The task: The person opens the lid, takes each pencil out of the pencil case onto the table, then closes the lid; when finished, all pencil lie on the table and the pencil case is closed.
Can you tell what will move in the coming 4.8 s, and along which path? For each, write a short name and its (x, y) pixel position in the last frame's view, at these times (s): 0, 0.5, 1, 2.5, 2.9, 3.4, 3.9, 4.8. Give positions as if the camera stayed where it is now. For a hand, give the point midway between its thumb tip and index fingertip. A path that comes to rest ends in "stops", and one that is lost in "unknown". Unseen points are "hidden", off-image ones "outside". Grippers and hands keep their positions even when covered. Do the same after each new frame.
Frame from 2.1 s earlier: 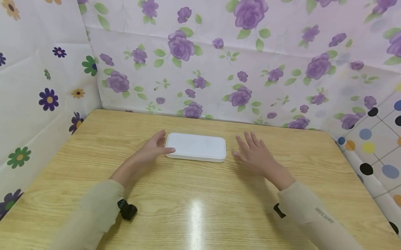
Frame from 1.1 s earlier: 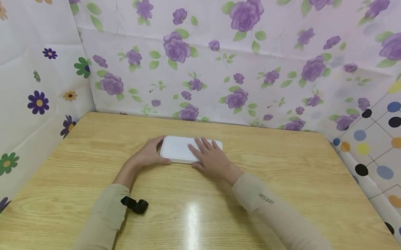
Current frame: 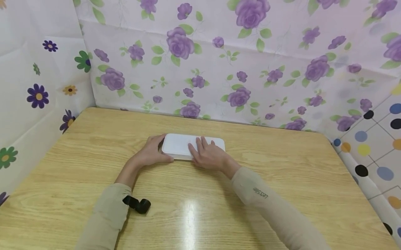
white hinged pencil case: (192, 147) (193, 148) (193, 148) (195, 140) stops
right hand: (189, 150) (193, 150) (209, 145) (218, 120) (220, 118) (221, 127) (219, 126) (219, 118)

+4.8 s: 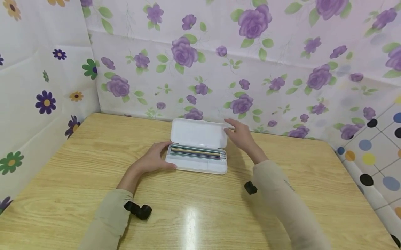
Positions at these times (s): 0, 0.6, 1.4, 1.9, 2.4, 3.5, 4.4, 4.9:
teal green pencil: hidden hidden hidden (194, 149) (196, 148) (218, 129) (242, 141) (242, 149)
right hand: (222, 125) (205, 148) (203, 152) (201, 152) (201, 151) (217, 136) (239, 144) (238, 151)

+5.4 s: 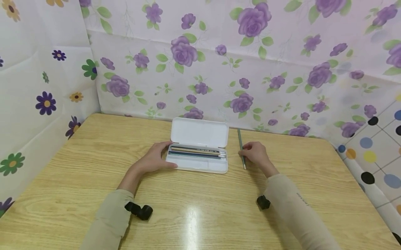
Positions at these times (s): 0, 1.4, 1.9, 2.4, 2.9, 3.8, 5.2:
yellow pencil: (197, 151) (197, 151) (197, 151) (197, 151) (196, 151) (198, 142) (247, 131)
right hand: (238, 150) (223, 144) (209, 150) (203, 151) (203, 153) (203, 147) (242, 135)

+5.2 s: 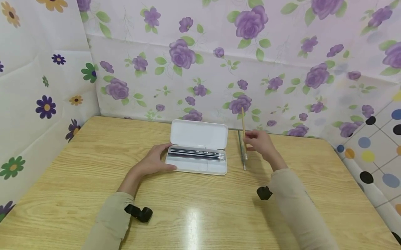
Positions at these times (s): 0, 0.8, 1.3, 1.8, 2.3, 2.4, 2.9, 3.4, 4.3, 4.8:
yellow pencil: (244, 133) (246, 150) (246, 150) (246, 150) (249, 153) stops
dark navy pencil: hidden hidden hidden hidden hidden hidden hidden (194, 154) (196, 153) (197, 147)
right hand: (241, 136) (244, 152) (243, 152) (245, 149) (232, 144) (227, 145) (206, 149) (198, 154) (197, 154) (199, 148)

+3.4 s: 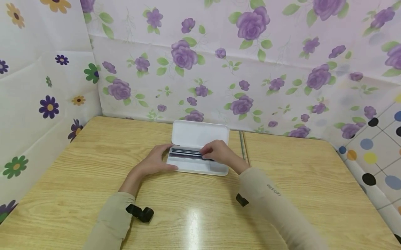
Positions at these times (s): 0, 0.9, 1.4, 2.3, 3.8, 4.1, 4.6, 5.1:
dark navy pencil: (195, 155) (198, 153) (199, 147) (223, 132) (254, 151) stops
right hand: (199, 154) (199, 155) (200, 149) (220, 134) (249, 149) (249, 150) (248, 150) (250, 147)

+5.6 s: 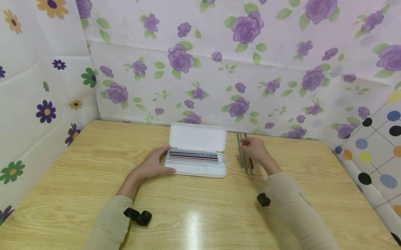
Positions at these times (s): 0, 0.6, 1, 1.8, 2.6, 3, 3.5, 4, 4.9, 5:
pale teal pencil: hidden hidden hidden (193, 162) (193, 161) (196, 156) (203, 144) (219, 140) (254, 146) (255, 147)
right hand: (237, 143) (211, 154) (203, 157) (194, 162) (195, 162) (196, 157) (203, 146) (216, 141) (249, 143) (250, 144)

